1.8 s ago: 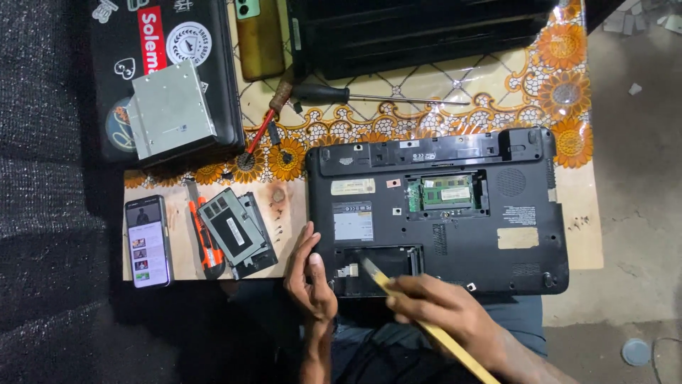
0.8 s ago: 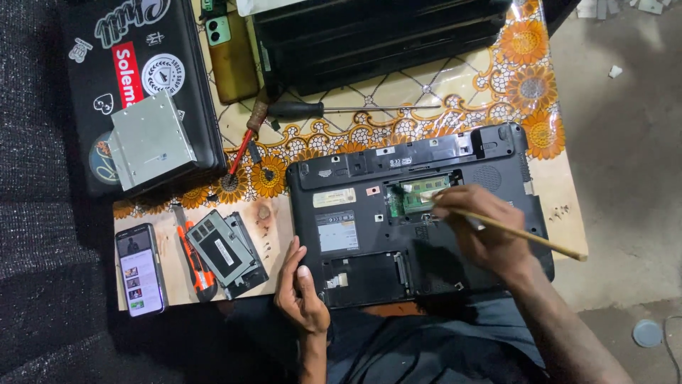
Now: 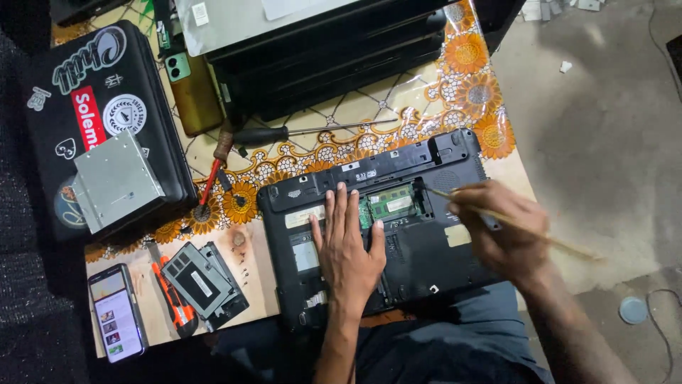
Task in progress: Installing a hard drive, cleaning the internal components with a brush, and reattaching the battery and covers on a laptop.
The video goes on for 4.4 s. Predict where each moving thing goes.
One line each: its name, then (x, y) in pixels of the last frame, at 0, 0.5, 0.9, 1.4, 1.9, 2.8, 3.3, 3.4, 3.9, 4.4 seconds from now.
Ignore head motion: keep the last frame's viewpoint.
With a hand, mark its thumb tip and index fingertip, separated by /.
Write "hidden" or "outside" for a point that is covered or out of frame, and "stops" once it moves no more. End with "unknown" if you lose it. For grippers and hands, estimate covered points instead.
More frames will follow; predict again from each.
long wooden-handled brush: (509, 222) (493, 234) (573, 247) (604, 222) (610, 201) (613, 227) (537, 201) (504, 166) (410, 96) (409, 103)
left hand: (377, 223)/(356, 193) (362, 223)/(357, 189) (374, 219)/(359, 189) (379, 216)/(361, 190) (379, 216)/(361, 191) (379, 218)/(362, 191) (377, 219)/(361, 190) (377, 220)/(360, 191) (375, 222)/(361, 193) (374, 225)/(359, 196)
right hand: (451, 200)/(445, 204) (446, 223)/(437, 221) (493, 239)/(495, 231) (548, 205)/(551, 199) (557, 191)/(554, 186) (557, 216)/(549, 214) (508, 171)/(506, 156) (489, 144)/(479, 129) (408, 109)/(407, 98) (367, 118)/(367, 110)

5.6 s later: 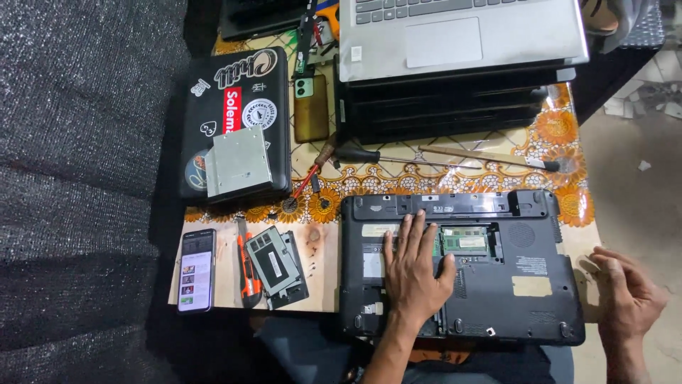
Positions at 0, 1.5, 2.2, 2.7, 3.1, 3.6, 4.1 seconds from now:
long black laptop battery: (342, 105) (325, 99) (318, 94) (327, 192) (427, 248) (447, 263) (479, 218)
left hand: (450, 256)/(436, 224) (345, 130)/(330, 128) (310, 127)/(307, 136) (362, 254)/(339, 233) (468, 297)/(436, 266) (479, 330)/(451, 288) (429, 239)/(418, 195)
right hand: (610, 260)/(597, 258) (614, 269)/(600, 267) (610, 268)/(598, 269) (646, 273)/(634, 269) (459, 289)/(463, 243) (470, 301)/(467, 256) (508, 240)/(495, 201)

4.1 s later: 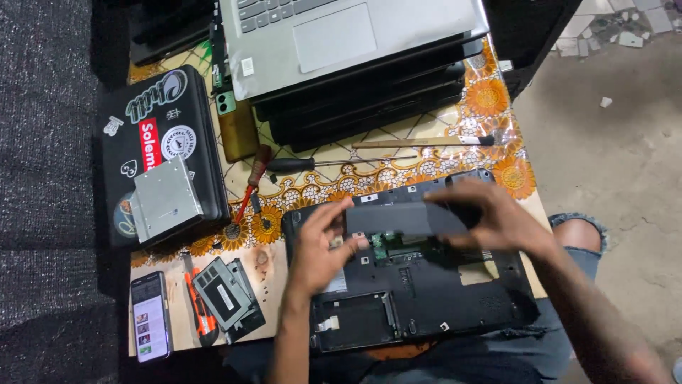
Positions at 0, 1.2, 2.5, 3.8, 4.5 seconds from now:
long black laptop battery: (410, 220) (386, 194) (383, 179) (386, 199) (381, 202)
left hand: (368, 249)/(351, 203) (349, 212)/(341, 188) (346, 204)/(337, 175) (349, 206)/(344, 195) (346, 201)/(341, 201)
right hand: (446, 236)/(427, 197) (417, 206)/(399, 175) (408, 188)/(396, 162) (433, 175)/(426, 177) (427, 177)/(429, 181)

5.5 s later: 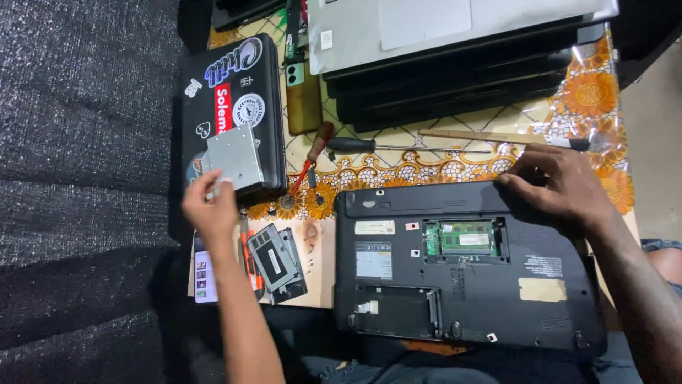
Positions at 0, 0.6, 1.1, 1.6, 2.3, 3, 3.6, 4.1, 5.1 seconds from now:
black upside-down laptop: (465, 262) (465, 262) (465, 262) (452, 263) (459, 263) (500, 269) (499, 269) (493, 265) (493, 265)
black memory cover with metal lining: (272, 257) (272, 257) (272, 257) (272, 257) (272, 257) (272, 257) (272, 255) (272, 255) (468, 333)
left hand: (226, 183)/(220, 170) (238, 186)/(203, 182) (255, 231)/(237, 216) (362, 299)/(331, 273) (369, 290)/(337, 268) (400, 297)/(363, 270) (302, 269)/(265, 258) (296, 270)/(261, 254) (417, 328)/(449, 323)
right hand: (501, 178)/(510, 182) (502, 176)/(516, 184) (596, 163)/(602, 174) (570, 284)/(594, 272) (575, 295)/(601, 278) (639, 297)/(657, 289) (630, 300)/(655, 289) (627, 300)/(651, 291) (515, 338)/(550, 263)

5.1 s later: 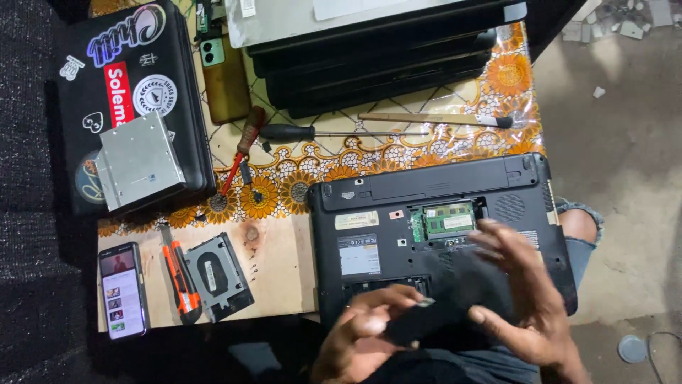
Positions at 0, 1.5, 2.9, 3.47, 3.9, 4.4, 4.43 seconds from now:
black memory cover with metal lining: (432, 315) (450, 294) (449, 238) (447, 224) stops
left hand: (382, 319)/(411, 307) (433, 319)/(419, 300) (426, 265)/(409, 235) (430, 256)/(416, 230) (433, 253)/(416, 231) (424, 251)/(416, 227) (423, 250)/(415, 226)
right hand: (475, 311)/(501, 234) (489, 294)/(488, 257) (473, 269)/(470, 228) (475, 251)/(466, 213) (477, 252)/(473, 227) (479, 243)/(478, 227) (480, 243)/(478, 227)

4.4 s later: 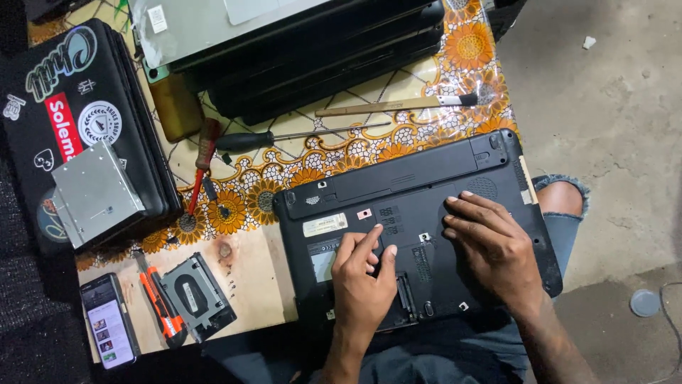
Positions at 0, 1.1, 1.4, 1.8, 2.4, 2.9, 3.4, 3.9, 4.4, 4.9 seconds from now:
silver optical drive: (97, 195) (97, 195) (97, 195) (97, 195) (97, 195) (97, 195) (97, 195) (97, 195) (92, 191) (54, 208)
left hand: (391, 248)/(381, 224) (382, 242)/(380, 218) (384, 239)/(384, 216) (402, 244)/(379, 211) (414, 261)/(403, 235) (405, 279)/(404, 263) (188, 322)/(166, 314) (130, 259)/(115, 257) (101, 225)/(106, 233) (57, 253)/(50, 269)
right hand: (448, 234)/(444, 218) (440, 236)/(434, 208) (446, 233)/(433, 209) (471, 219)/(472, 198) (462, 225)/(458, 213) (465, 222)/(463, 211) (466, 221)/(464, 209) (466, 220)/(462, 208) (463, 223)/(459, 209) (462, 225)/(460, 208)

